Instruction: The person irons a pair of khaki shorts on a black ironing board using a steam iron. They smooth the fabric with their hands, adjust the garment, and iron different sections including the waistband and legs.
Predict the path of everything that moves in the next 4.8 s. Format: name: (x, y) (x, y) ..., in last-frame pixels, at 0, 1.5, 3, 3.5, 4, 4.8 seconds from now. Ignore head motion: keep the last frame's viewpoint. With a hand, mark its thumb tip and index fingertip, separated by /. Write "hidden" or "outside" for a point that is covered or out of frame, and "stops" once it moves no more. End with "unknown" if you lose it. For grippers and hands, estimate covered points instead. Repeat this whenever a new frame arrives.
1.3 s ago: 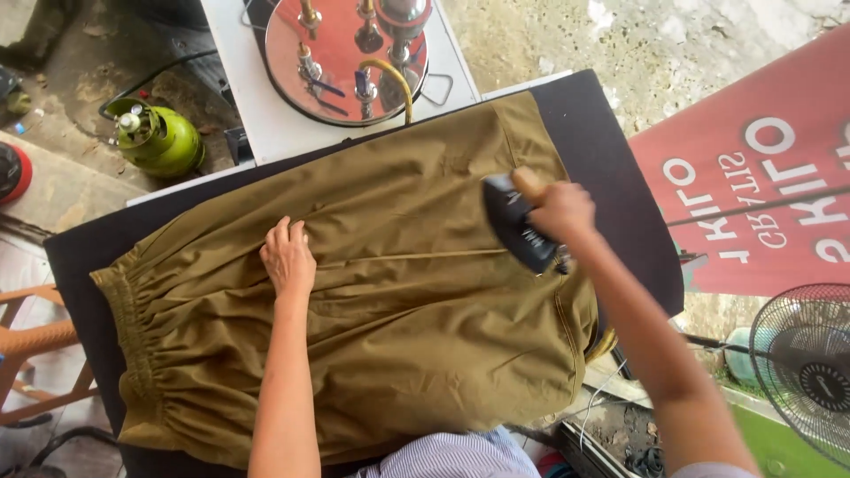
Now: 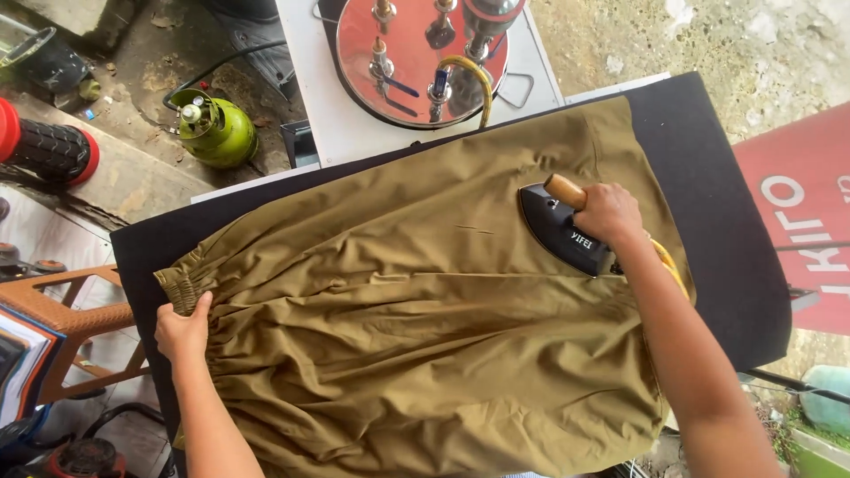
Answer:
khaki garment with elastic waistband: (418, 305) (416, 299) (436, 313) (441, 306) (443, 309) (406, 297)
black steam iron with wooden handle: (568, 226) (634, 225) (304, 303) (519, 248) (318, 298) (624, 219)
left hand: (203, 292)/(168, 306) (187, 286)/(157, 311) (168, 308)/(180, 306) (168, 313)/(179, 309) (168, 310)/(176, 311) (151, 309)/(167, 318)
right hand: (585, 214)/(585, 209) (686, 203)/(696, 199) (356, 284)/(359, 270) (592, 226)/(593, 224) (362, 284)/(363, 277) (668, 203)/(683, 196)

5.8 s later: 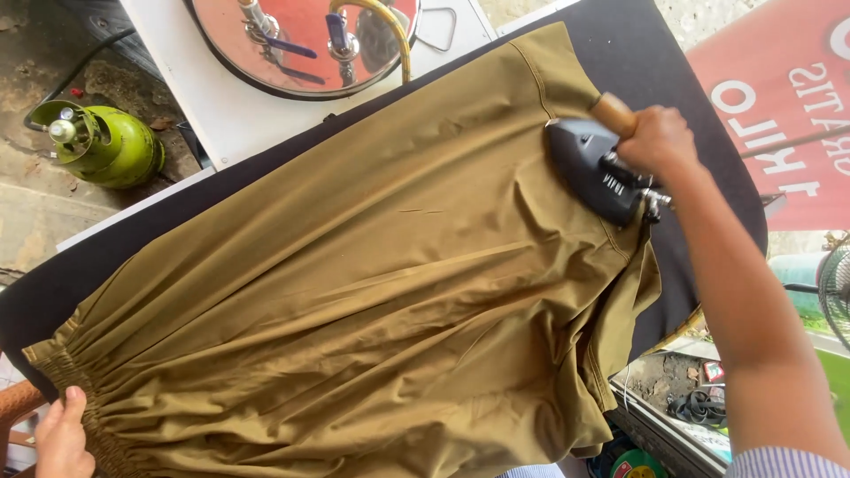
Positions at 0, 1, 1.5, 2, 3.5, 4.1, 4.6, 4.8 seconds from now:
khaki garment with elastic waistband: (372, 292) (390, 294) (392, 295) (404, 269) (400, 238) (415, 284) (398, 289) (397, 278)
black steam iron with wooden handle: (600, 166) (693, 132) stops
left hand: (73, 377)/(85, 384) (54, 412)/(43, 405) (84, 455)/(37, 463) (37, 426)/(15, 419) outside outside (148, 451)/(132, 473) (116, 451)/(106, 463)
right hand: (631, 149)/(624, 135) (571, 104)/(607, 99) (593, 197)/(609, 175) outside (841, 178)/outside (716, 362)/(712, 334) (614, 141)/(622, 146) (595, 121)/(606, 108)

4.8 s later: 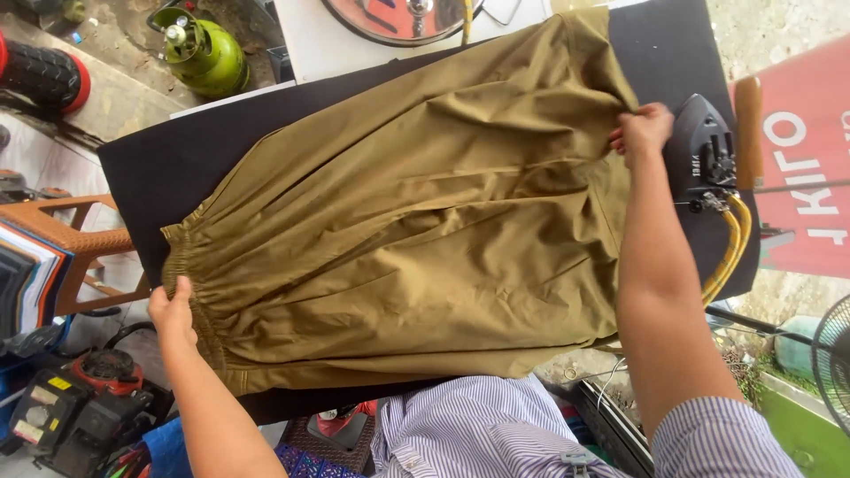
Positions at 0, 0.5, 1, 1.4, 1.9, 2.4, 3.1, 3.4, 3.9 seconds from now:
khaki garment with elastic waistband: (418, 219) (424, 218) (425, 225) (425, 228) (407, 226) (433, 231) (434, 226) (439, 223) (451, 226)
left hand: (184, 273)/(174, 282) (175, 264)/(171, 268) (218, 307)/(193, 314) (219, 306)/(195, 312) stops
right hand: (620, 116)/(634, 106) (655, 134)/(679, 125) (656, 255)/(659, 261) (659, 233)/(673, 235) (553, 283)/(544, 276) (697, 258)/(698, 250) (626, 122)/(639, 114) (638, 110)/(656, 104) (654, 131)/(677, 125)

